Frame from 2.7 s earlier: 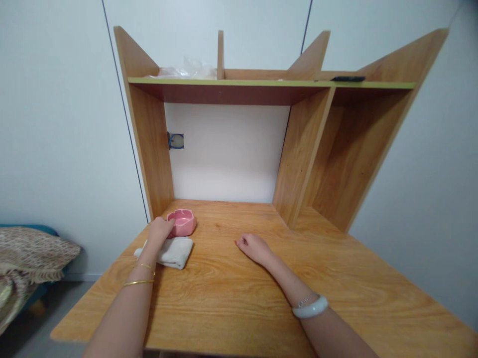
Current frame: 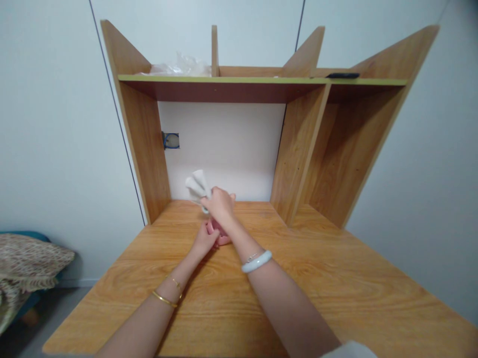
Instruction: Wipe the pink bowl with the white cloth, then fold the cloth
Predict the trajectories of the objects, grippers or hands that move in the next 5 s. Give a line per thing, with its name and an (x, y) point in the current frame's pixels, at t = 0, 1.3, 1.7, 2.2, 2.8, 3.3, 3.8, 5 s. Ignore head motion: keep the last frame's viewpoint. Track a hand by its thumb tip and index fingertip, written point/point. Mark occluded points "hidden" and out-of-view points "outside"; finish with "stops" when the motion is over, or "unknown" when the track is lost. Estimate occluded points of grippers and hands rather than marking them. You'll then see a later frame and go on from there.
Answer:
white cloth: (199, 188) (252, 231) (251, 231) (251, 229) (245, 224) (229, 219) (236, 232) (242, 240)
right hand: (203, 200)/(208, 200) (260, 227)/(261, 226) (259, 223)/(258, 225) (261, 221)/(259, 223) (245, 226)/(248, 226) (230, 227)/(229, 226) (233, 226)/(247, 222) (245, 230)/(249, 209)

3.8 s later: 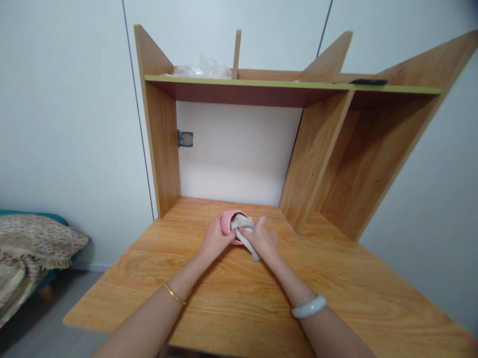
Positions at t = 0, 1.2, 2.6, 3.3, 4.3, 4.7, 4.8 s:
pink bowl: (232, 224) (237, 224) (240, 224) (241, 229) stops
white cloth: (245, 234) (249, 242) (252, 246) (251, 252) (250, 250) (249, 252) (251, 254)
left hand: (233, 231)/(227, 216) (240, 240)/(228, 215) (243, 243)/(230, 214) (241, 248)/(238, 220) (244, 245)/(234, 216) (242, 244)/(236, 218) (242, 246)/(238, 218)
right hand: (241, 227)/(255, 225) (252, 233)/(257, 212) (254, 230)/(263, 212) (253, 231)/(266, 210) (254, 232)/(258, 214) (252, 230)/(263, 213) (253, 229)/(265, 211)

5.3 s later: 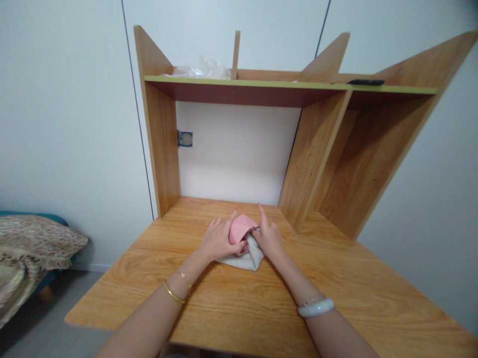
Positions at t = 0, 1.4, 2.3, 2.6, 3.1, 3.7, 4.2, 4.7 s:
pink bowl: (242, 230) (243, 228) (242, 219) (241, 217) (240, 228) (238, 230) (242, 218) (240, 224)
left hand: (244, 244)/(236, 213) (244, 240)/(241, 214) (245, 245)/(227, 210) (243, 238)/(232, 211) (239, 241)/(237, 216) (239, 234)/(230, 212) (243, 240)/(236, 223) (236, 238)/(233, 215)

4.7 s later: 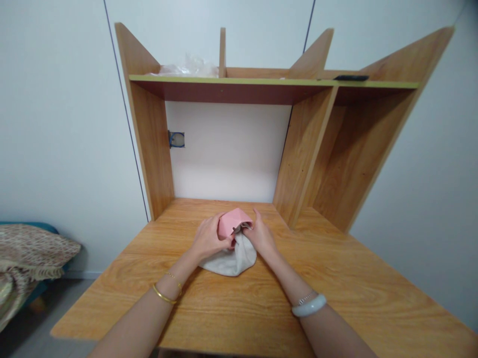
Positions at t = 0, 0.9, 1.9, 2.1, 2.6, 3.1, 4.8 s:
left hand: (231, 238)/(227, 215) (223, 222)/(216, 202) (235, 235)/(228, 219) (234, 237)/(227, 222) (232, 234)/(225, 225) (234, 235)/(227, 226) (238, 236)/(230, 222)

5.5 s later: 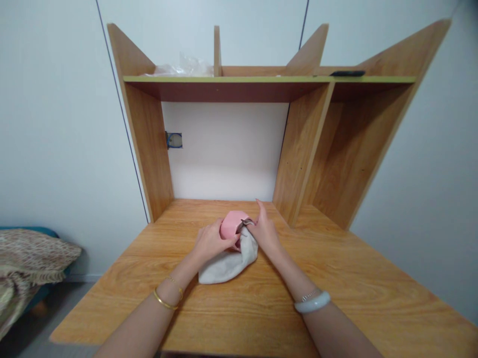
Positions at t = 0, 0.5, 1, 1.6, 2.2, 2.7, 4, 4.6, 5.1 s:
left hand: (238, 237)/(227, 223) (234, 232)/(222, 227) (234, 232)/(223, 226) (236, 236)/(227, 226) (232, 227)/(227, 212) (237, 234)/(224, 212) (240, 239)/(225, 212) (235, 235)/(224, 211) (236, 240)/(233, 215)
right hand: (249, 223)/(257, 201) (242, 224)/(251, 202) (237, 233)/(247, 212) (247, 227)/(241, 206) (251, 221)/(244, 215) (244, 225)/(240, 225) (250, 224)/(249, 210) (243, 225)/(245, 212) (246, 223)/(246, 208)

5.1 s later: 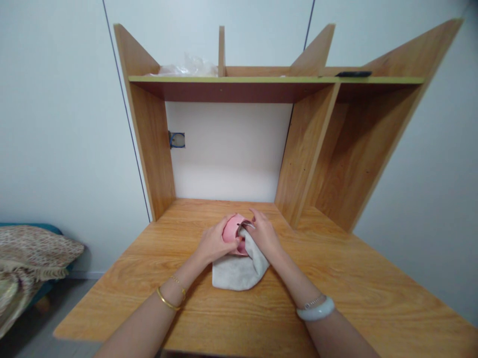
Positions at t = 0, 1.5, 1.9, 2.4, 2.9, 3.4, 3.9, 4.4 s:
pink bowl: (236, 233) (237, 224) (234, 234) (235, 229) (238, 223) (236, 233) (227, 228) (220, 222)
left hand: (238, 241)/(235, 216) (240, 239)/(224, 212) (236, 238)/(231, 218) (235, 229)/(220, 205) (241, 237)/(227, 212) (236, 237)/(229, 218) (223, 225)/(221, 217) (213, 215)/(213, 220)
right hand: (248, 224)/(248, 209) (248, 223)/(251, 209) (247, 225)/(246, 208) (251, 221)/(252, 207) (251, 220)/(256, 208) (248, 223)/(250, 205) (246, 222)/(249, 206) (247, 228)/(242, 225)

